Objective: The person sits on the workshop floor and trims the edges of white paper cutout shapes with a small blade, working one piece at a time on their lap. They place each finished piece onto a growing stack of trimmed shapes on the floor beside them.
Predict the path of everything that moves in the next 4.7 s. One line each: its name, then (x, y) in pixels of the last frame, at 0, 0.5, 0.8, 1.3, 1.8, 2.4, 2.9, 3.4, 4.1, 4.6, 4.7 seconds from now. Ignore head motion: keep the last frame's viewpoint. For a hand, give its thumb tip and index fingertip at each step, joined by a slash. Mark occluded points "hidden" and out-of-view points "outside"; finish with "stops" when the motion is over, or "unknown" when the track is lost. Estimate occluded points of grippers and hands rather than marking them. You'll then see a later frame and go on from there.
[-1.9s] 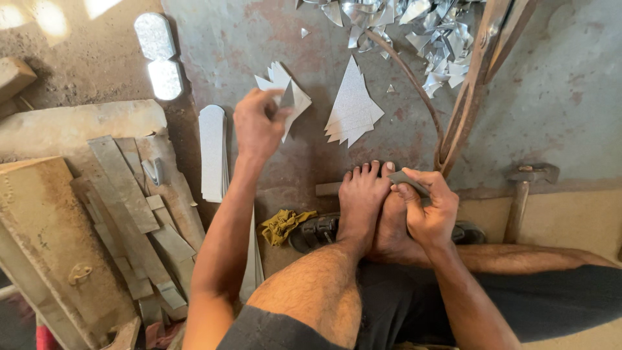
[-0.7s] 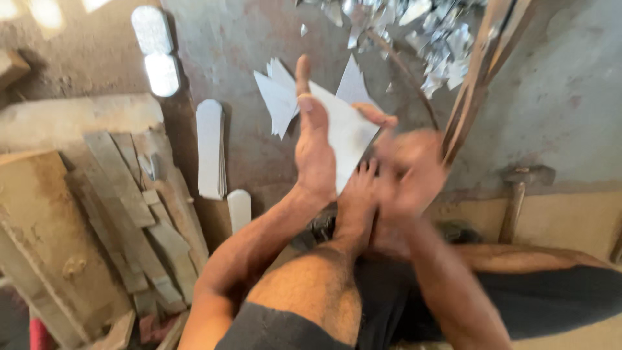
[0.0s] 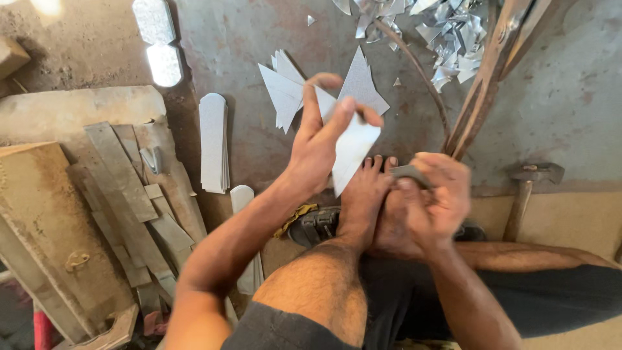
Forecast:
small grey abrasive piece: (408, 174) (356, 190) (355, 184) (391, 188) (421, 191) (391, 158) (352, 164) (362, 172) (375, 180) (354, 185) (359, 186)
white triangular cutout: (352, 140) (341, 225) (344, 226) (332, 218) (369, 86) stops
white triangular cutout: (283, 93) (283, 93) (283, 93) (283, 93) (281, 85) (339, 133) (355, 131) (350, 126) (349, 123) (344, 225) (342, 224)
left hand: (345, 99)/(340, 81) (347, 197)/(358, 175) (345, 195)/(361, 174) (338, 179)/(352, 161) (303, 80)/(247, 39) (320, 100)/(322, 65) (304, 102)/(317, 55) (292, 100)/(313, 56) (310, 91)/(327, 61) (342, 202)/(353, 175) (344, 200)/(358, 172)
right hand: (401, 179)/(424, 159) (367, 202)/(369, 202) (374, 204)/(362, 198) (364, 242)/(346, 235) (421, 194)/(429, 185) (384, 162)/(394, 146) (378, 162)/(373, 155) (370, 162)/(361, 153) (375, 187)/(377, 178) (370, 203)/(365, 200) (372, 218)/(357, 211)

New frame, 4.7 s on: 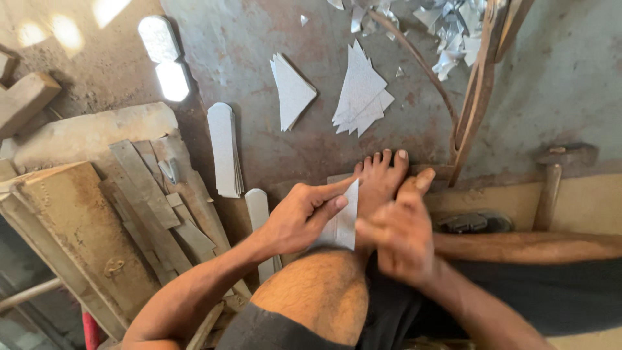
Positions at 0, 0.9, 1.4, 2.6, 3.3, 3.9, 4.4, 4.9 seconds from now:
small grey abrasive piece: (365, 183) (409, 186) (432, 188) (350, 174) (389, 175) (417, 176) (349, 219) (371, 201)
white triangular cutout: (341, 224) (344, 227) (355, 90) stops
white triangular cutout: (294, 93) (294, 93) (289, 82) (343, 134) (344, 131) (343, 189) (337, 224) (336, 228)
left hand: (348, 199)/(362, 170) (347, 192)/(359, 171) (314, 78)/(266, 31) (292, 104)/(311, 67) (287, 92)/(313, 57) (365, 174)/(361, 141) (349, 192)/(362, 170) (348, 192)/(364, 168)
right hand: (380, 214)/(362, 209) (383, 213)/(365, 207) (437, 190)/(438, 183) (369, 176)/(366, 164) (376, 155)/(373, 139) (412, 182)/(422, 166) (380, 195)/(364, 190) (379, 212)/(360, 203)

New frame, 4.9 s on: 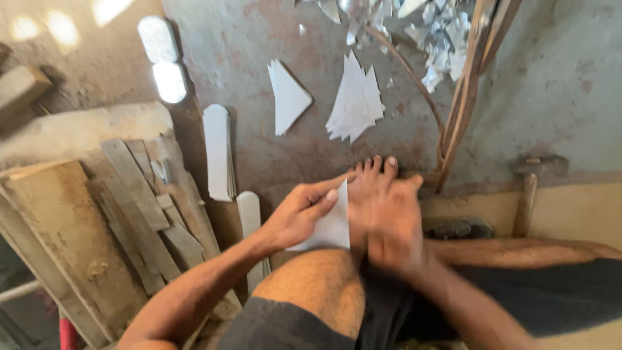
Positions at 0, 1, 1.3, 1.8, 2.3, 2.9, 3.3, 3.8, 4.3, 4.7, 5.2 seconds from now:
small grey abrasive piece: (363, 204) (404, 173) (399, 145) (385, 139) (343, 160) (368, 173) (384, 181) (403, 191) (373, 188) (349, 185) (385, 185)
white triangular cutout: (332, 225) (353, 97) stops
white triangular cutout: (290, 97) (290, 97) (291, 92) (296, 105) (334, 135) (333, 127) (335, 137) (333, 194) (339, 219) (342, 222) (331, 216)
left hand: (341, 194)/(357, 172) (337, 90)/(308, 43) (303, 98)/(268, 51) (307, 94)/(296, 64) (295, 105)/(320, 70) (276, 103)/(300, 68) (278, 103)/(303, 73) (353, 184)/(356, 155) (339, 200)/(350, 177) (338, 198)/(350, 178) (335, 187)/(345, 170)
right hand: (370, 215)/(353, 206) (409, 177)/(407, 167) (393, 150)/(396, 133) (381, 143)/(385, 127) (369, 167)/(365, 148) (355, 171)/(354, 149) (370, 151)/(364, 136) (394, 195)/(405, 180) (367, 212)/(353, 209) (372, 202)/(357, 199) (373, 226)/(353, 223)

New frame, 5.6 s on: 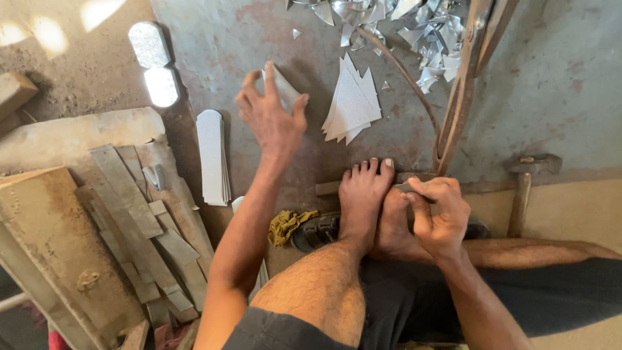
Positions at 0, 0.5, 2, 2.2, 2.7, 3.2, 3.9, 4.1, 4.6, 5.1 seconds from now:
small grey abrasive piece: (408, 188) (398, 169) hidden (363, 179) (353, 188) hidden hidden hidden (438, 186) (422, 188)
white triangular cutout: (284, 89) (322, 135) (325, 135) (330, 134) (341, 226) (338, 227) (347, 201) (372, 180) (377, 137) (351, 93)
left hand: (308, 92)/(268, 46) (311, 116)/(311, 82) (277, 109)/(297, 69) (300, 101)/(309, 75) (340, 206)/(350, 181) (340, 200)/(352, 180) (348, 167)/(359, 148) (350, 108)/(363, 99) (381, 141)/(371, 102) (365, 133)/(359, 105)
right hand: (409, 190)/(413, 184) (394, 175)/(400, 160) (358, 172)/(357, 164) (363, 185)/(366, 171) (365, 198)/(364, 190) (370, 213)/(355, 211) (389, 225)/(368, 219) (402, 203)/(385, 198) (433, 188)/(445, 177) (418, 193)/(428, 180)

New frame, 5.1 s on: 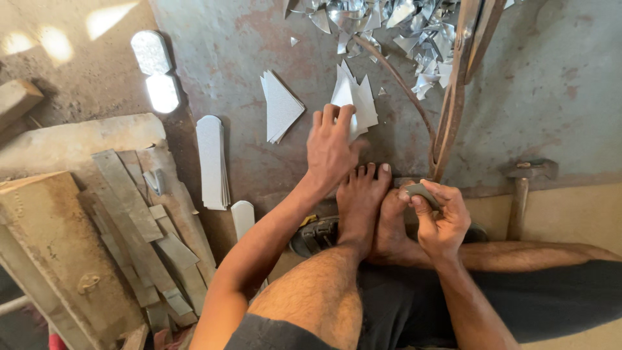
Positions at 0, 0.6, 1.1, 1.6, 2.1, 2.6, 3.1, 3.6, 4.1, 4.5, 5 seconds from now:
small grey abrasive piece: (420, 192) (395, 167) (357, 147) (347, 151) (338, 165) (330, 179) (392, 205) (337, 224) (369, 212) (392, 203) (419, 193)
white triangular cutout: (343, 99) (329, 98) (329, 98) (329, 98) (329, 98) (329, 98) (329, 98) (329, 98) (329, 98) (329, 98) hidden
white triangular cutout: (282, 107) (282, 103) (333, 148) (333, 146) (328, 135) (317, 131) (319, 223) (328, 223) (326, 229) (314, 230) (327, 95)
left hand: (363, 138)/(356, 111) (295, 110)/(283, 84) (301, 115)/(325, 80) (284, 113)/(301, 71) (272, 106)/(289, 65) (275, 103)/(288, 67) (355, 196)/(355, 175) (335, 195)/(350, 168) (330, 205)/(344, 180) (328, 200)/(343, 179) (304, 100)/(265, 57)
right hand: (415, 197)/(425, 184) (389, 172)/(394, 156) (370, 164)/(373, 150) (368, 168)/(361, 158) (358, 167)/(352, 161) (347, 181)/(344, 169) (387, 209)/(396, 197) (358, 223)/(345, 221) (364, 221)/(349, 216) (365, 217)/(349, 202) (419, 195)/(424, 187)

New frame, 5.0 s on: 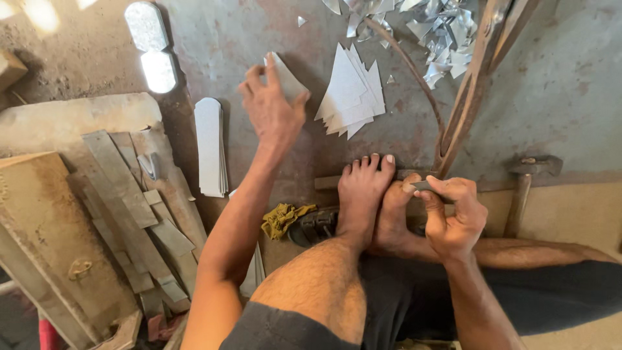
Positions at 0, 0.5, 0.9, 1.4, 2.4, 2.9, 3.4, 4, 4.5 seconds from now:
small grey abrasive piece: (424, 187) (397, 155) (350, 164) (347, 165) (342, 168) (358, 190) hidden hidden hidden
white triangular cutout: (288, 83) (322, 127) (347, 118) (345, 114) (339, 120) (342, 221) (337, 224) (339, 227) (340, 195)
left hand: (309, 86)/(270, 37) (317, 110)/(317, 67) (306, 91)/(329, 51) (297, 82)/(304, 43) (295, 81)/(315, 56) (349, 196)/(360, 173) (339, 193)/(352, 171) (341, 195)/(353, 173) (336, 164)/(348, 144)
right hand: (423, 189)/(429, 180) (395, 160)/(405, 144) (381, 157)/(372, 144) (381, 142)/(376, 131) (361, 174)/(357, 167) (373, 194)/(376, 189) (367, 197)/(353, 196) (374, 211)/(362, 204) (372, 239)/(356, 235)

